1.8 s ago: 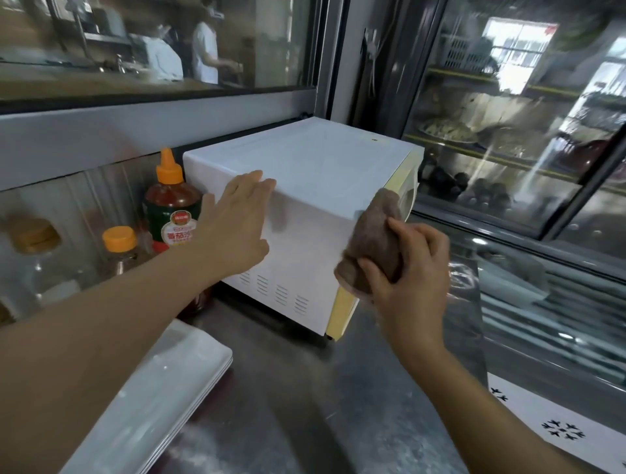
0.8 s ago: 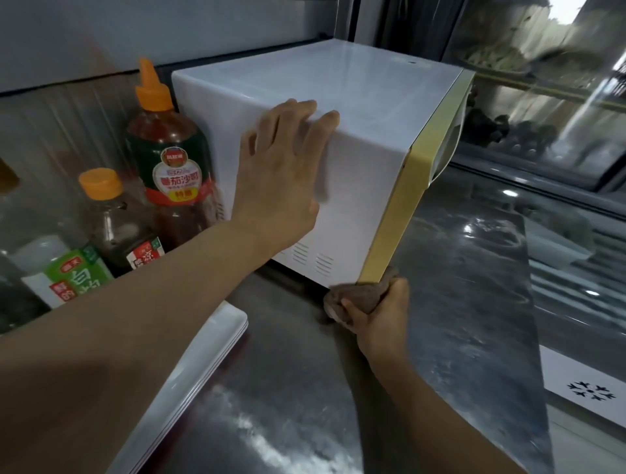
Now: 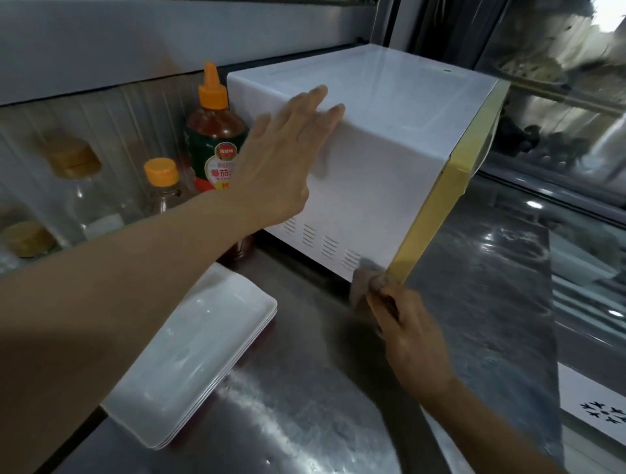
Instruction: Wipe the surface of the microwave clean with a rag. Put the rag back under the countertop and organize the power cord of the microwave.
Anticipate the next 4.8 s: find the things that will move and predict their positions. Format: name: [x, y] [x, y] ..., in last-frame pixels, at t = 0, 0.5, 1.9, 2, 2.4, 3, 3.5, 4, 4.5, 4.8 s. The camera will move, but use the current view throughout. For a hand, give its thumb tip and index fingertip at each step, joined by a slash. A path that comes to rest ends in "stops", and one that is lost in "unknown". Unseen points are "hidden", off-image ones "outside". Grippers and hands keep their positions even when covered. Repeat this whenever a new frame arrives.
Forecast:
brown cleaning rag: [370, 289] [315, 246] [434, 304] [460, 307] outside hidden hidden outside outside outside
left hand: [300, 180]/[335, 99] [289, 177]/[330, 101] [313, 256]/[344, 170] [320, 269]/[345, 180] [513, 309]/[451, 300] outside unknown
right hand: [363, 313]/[358, 298] [307, 283]/[300, 262] [469, 321]/[436, 283] [497, 316]/[461, 277] outside unknown

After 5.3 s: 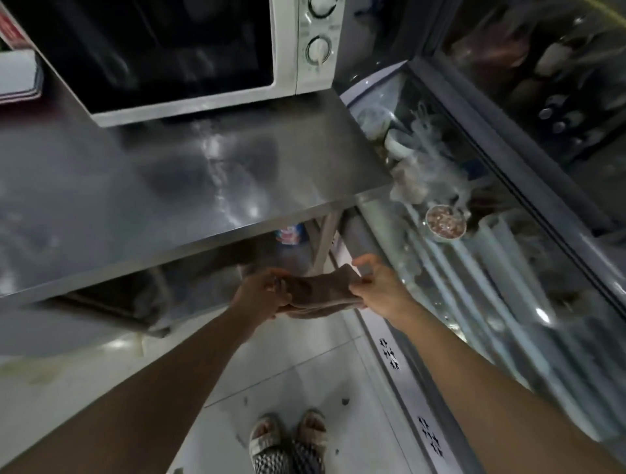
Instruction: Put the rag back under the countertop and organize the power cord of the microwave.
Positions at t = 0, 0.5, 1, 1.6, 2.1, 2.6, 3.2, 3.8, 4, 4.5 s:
brown cleaning rag: [319, 292] [293, 288] [287, 276] [286, 269] [291, 268] [291, 268] [291, 268] [291, 268] [291, 268] hidden
left hand: [285, 298]/[294, 278] [274, 290]/[277, 276] [274, 274]/[274, 267] [273, 265]/[274, 256] [278, 276]/[274, 265] [278, 288]/[277, 265] [282, 248]/[274, 213] [274, 107]/[245, 43] [263, 72]/outside outside
right hand: [351, 289]/[351, 267] [318, 292]/[308, 280] [301, 272]/[296, 266] [298, 271]/[295, 256] [297, 285]/[299, 264] [312, 290]/[313, 261] [336, 244]/[334, 195] [377, 107]/[375, 1] [369, 72]/outside outside

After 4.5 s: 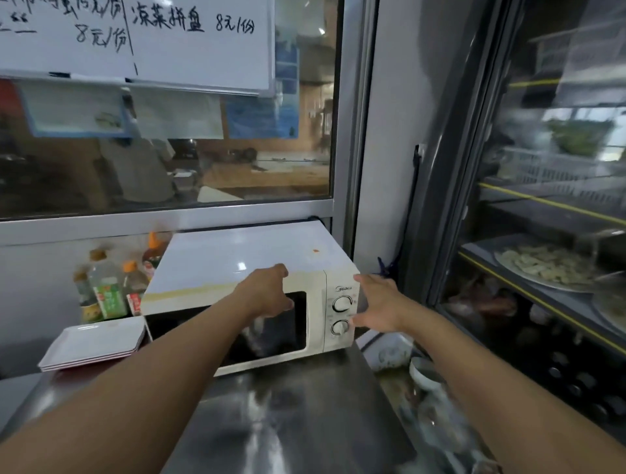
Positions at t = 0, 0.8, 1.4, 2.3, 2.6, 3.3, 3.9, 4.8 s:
black microwave power cord: [316, 219] [316, 219] [335, 231] [352, 229] [359, 219] [372, 215] [391, 191] [425, 129]
left hand: [292, 300]/[285, 269] [327, 238]/[319, 225] [327, 223]/[324, 216] [339, 220]/[340, 213] [349, 217]/[350, 213] [338, 196]/[338, 197] [358, 163]/[360, 168] [389, 133]/[391, 130]
right hand: [349, 319]/[354, 274] [356, 249]/[355, 230] [332, 261]/[337, 248] [355, 239]/[355, 240] [359, 220]/[358, 221] [377, 230]/[376, 232] [393, 223]/[389, 225] [430, 146]/[428, 156]

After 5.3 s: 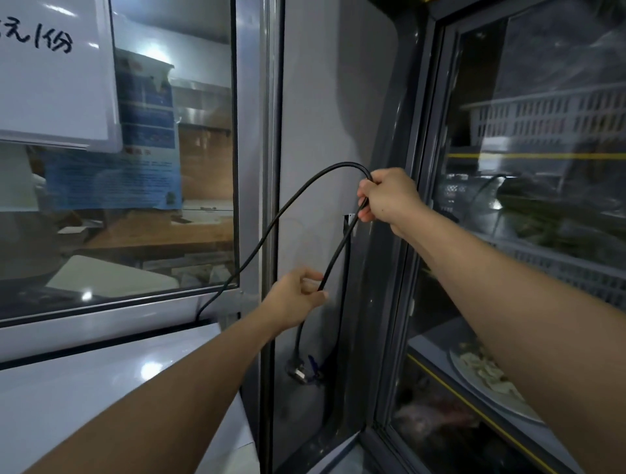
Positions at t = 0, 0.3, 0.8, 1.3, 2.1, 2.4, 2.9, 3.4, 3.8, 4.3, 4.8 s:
black microwave power cord: [342, 165] [353, 173] [350, 178] [333, 218] [294, 254] [285, 268] [314, 278] [274, 290] [269, 305] [253, 327] [261, 328]
left hand: [326, 292]/[323, 281] [302, 276]/[297, 277] [288, 253]/[278, 235] [281, 250]/[281, 245] [261, 275]/[263, 272] [258, 282]/[261, 278] [255, 285]/[256, 283] [240, 301]/[238, 301] [238, 299]/[241, 301] [240, 303]/[243, 302] [216, 311]/[217, 307]
right hand: [366, 183]/[360, 195] [375, 190]/[366, 201] [374, 193]/[365, 199] [343, 214]/[345, 188] [300, 260]/[301, 239] [293, 260]/[286, 263] [265, 291]/[270, 271] [279, 293]/[280, 297] [269, 309]/[275, 304] [243, 315]/[248, 313] [254, 310]/[260, 316]

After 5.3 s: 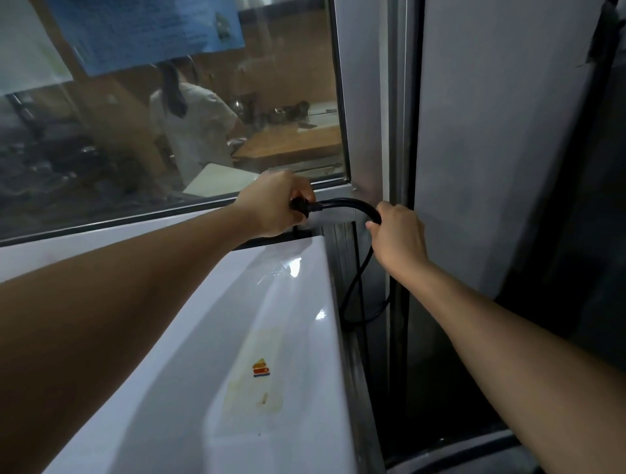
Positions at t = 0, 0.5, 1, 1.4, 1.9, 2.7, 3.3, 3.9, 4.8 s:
black microwave power cord: [372, 244] [361, 237] [352, 236] [358, 230] [353, 243] [347, 242] [342, 247] [349, 250] [352, 253]
left hand: [304, 214]/[314, 198] [303, 215]/[308, 194] [297, 228]/[301, 210] [283, 221]/[286, 204] [276, 231]/[282, 216] [272, 230]/[280, 215] [272, 231]/[280, 215] [270, 235]/[269, 220] [266, 234]/[269, 224]
right hand: [373, 216]/[378, 220] [363, 216]/[374, 229] [354, 266]/[356, 267] [349, 256]/[345, 254] [350, 267]/[350, 280] [341, 262]/[340, 271] [349, 282]/[339, 287] [363, 285]/[354, 283] [362, 278]/[354, 269]

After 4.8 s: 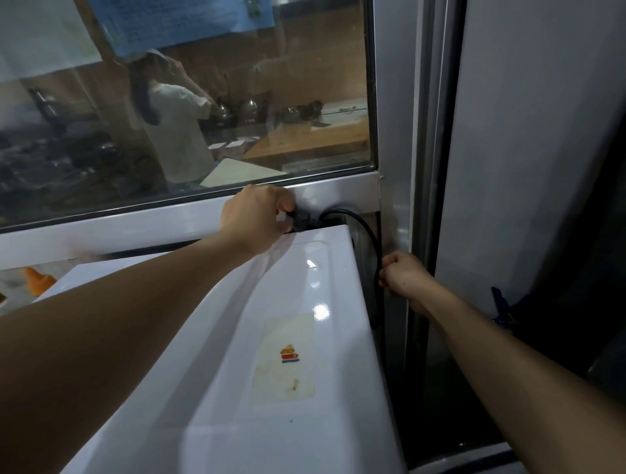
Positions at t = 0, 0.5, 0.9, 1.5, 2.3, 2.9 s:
left hand: [289, 221]/[291, 211] [293, 216]/[299, 210] [294, 213]/[305, 206] [302, 209]/[317, 200] [308, 209]/[321, 195] [313, 214]/[318, 192]
right hand: [385, 271]/[375, 262] [385, 272]/[380, 263] [383, 267]/[380, 257] [379, 262]/[383, 245] [379, 257]/[384, 239] [381, 256]/[389, 237]

